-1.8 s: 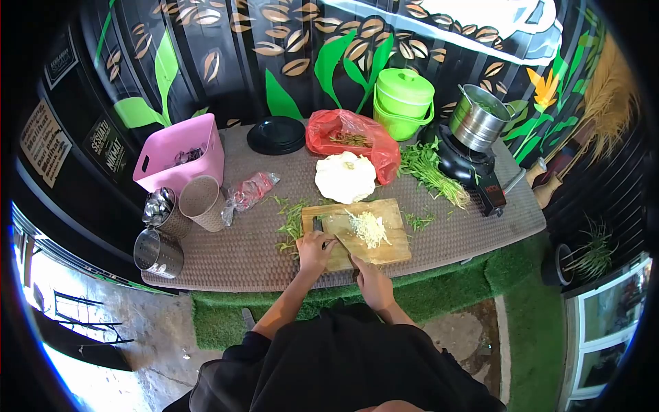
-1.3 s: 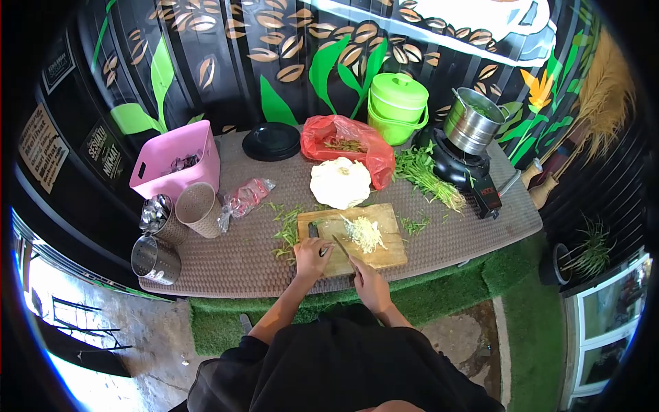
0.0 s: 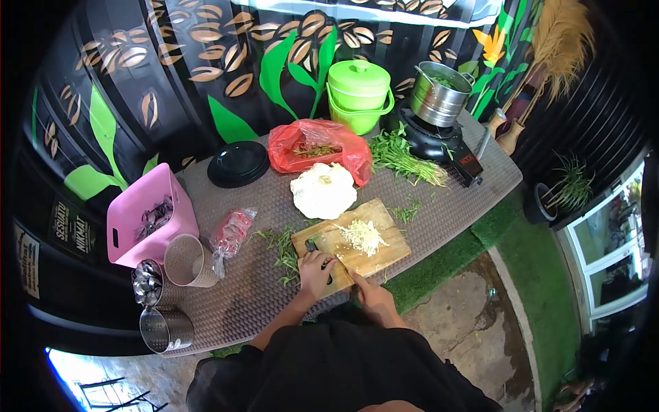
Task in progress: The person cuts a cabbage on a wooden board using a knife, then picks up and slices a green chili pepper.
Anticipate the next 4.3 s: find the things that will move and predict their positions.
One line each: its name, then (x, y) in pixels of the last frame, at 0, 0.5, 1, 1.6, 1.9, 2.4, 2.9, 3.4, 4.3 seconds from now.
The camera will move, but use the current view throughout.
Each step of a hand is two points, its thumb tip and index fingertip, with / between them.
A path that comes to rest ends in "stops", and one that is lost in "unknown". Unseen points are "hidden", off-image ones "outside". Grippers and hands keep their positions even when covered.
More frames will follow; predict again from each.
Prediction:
right hand: (361, 290)/(353, 272) (364, 281)/(358, 262) (364, 278)/(359, 260) (362, 283)/(357, 264) stops

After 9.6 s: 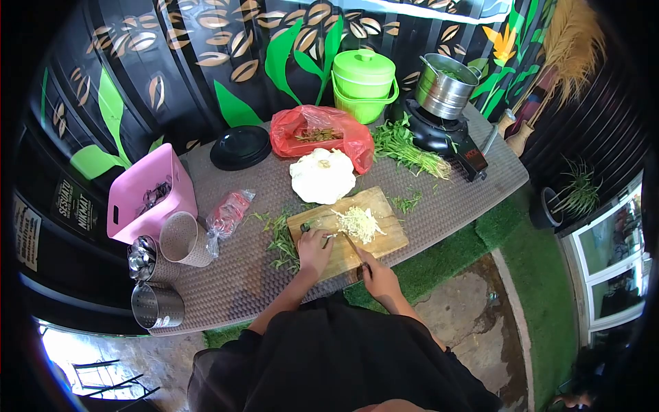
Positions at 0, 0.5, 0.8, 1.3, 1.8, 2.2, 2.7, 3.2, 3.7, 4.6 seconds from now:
kitchen knife: (354, 249) (345, 249) (344, 245) stops
right hand: (364, 268)/(360, 248) (358, 269)/(352, 250) (358, 266)/(351, 246) stops

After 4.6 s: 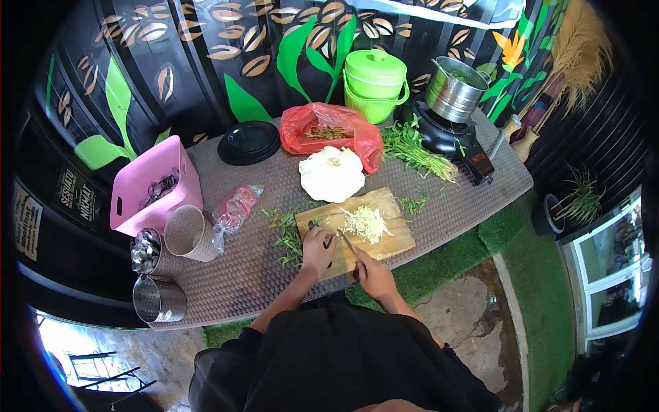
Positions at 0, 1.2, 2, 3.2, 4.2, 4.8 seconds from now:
kitchen knife: (349, 244) (347, 245) (346, 244) (345, 244) (365, 251) (376, 253)
left hand: (335, 237)/(332, 234) (334, 237)/(332, 235) (332, 237)/(330, 235) (333, 238)/(330, 235) (349, 238)/(351, 234) (350, 213)/(354, 211)
right hand: (360, 266)/(356, 245) (358, 266)/(353, 247) (356, 263)/(351, 244) (355, 264)/(350, 244) (377, 267)/(380, 257) (380, 265)/(384, 254)

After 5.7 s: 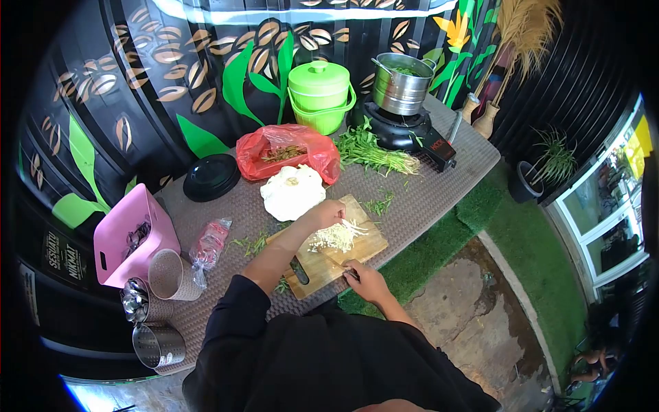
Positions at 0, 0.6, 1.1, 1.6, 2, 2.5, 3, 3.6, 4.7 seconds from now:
kitchen knife: (341, 267) (343, 264) (321, 263) (334, 246) (339, 249) (334, 255) (333, 257) (330, 256) (328, 254)
white cabbage strips: (352, 227) (355, 223) (311, 224) (299, 244) (304, 251) stops
left hand: (341, 224)/(341, 218) (344, 220)/(348, 214) (297, 222)/(299, 212) (284, 244)/(283, 233) (294, 257)/(294, 249) (304, 259)/(300, 250) (310, 256)/(309, 249) (308, 252)/(305, 245) (310, 253)/(310, 247)
right hand: (346, 275)/(347, 265) (350, 274)/(351, 264) (332, 274)/(330, 265) (343, 260)/(345, 255) (349, 265)/(351, 258) (345, 269)/(346, 262) (343, 271)/(343, 262) (340, 273)/(338, 259) (342, 275)/(334, 257)

